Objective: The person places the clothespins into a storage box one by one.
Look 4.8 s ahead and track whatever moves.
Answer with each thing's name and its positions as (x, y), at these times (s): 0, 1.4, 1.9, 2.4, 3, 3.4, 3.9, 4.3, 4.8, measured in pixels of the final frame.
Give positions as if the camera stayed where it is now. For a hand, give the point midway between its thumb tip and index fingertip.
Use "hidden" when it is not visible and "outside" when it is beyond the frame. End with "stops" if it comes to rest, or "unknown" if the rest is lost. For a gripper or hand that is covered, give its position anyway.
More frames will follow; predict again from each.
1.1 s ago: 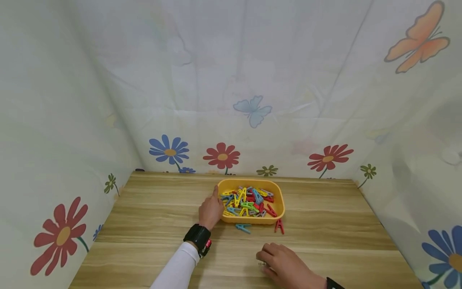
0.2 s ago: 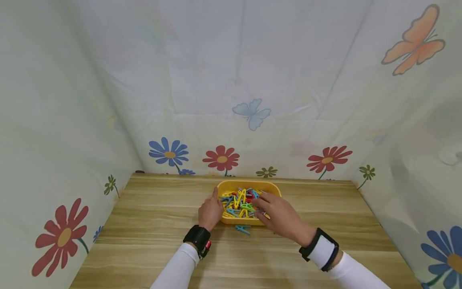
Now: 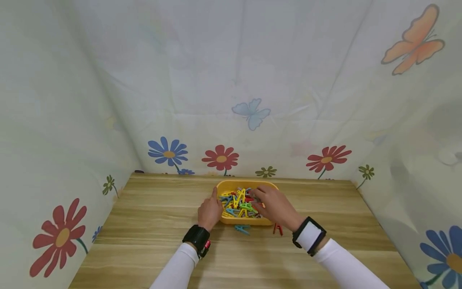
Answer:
red clothespin: (278, 229) (278, 229) (278, 229) (278, 228) (278, 226) (278, 233) (278, 242) (277, 242) (270, 216)
right hand: (253, 200) (260, 203) (274, 209) (279, 211) (277, 220) (278, 231) (281, 242) (275, 238) (269, 214)

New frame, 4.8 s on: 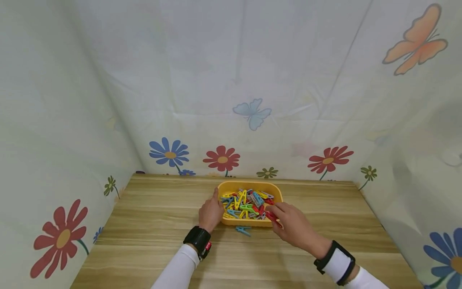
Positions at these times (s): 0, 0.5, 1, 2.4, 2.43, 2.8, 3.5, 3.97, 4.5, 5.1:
red clothespin: (271, 217) (266, 201) (258, 191) hidden hidden hidden hidden hidden hidden hidden
light blue clothespin: (243, 230) (243, 230) (243, 230) (243, 230) (243, 230) (242, 229) (241, 235) (241, 253) (242, 221) (243, 192)
right hand: (270, 215) (264, 198) (257, 187) (240, 241) (241, 241) (246, 238) (245, 237) (246, 250) (248, 222) (248, 193)

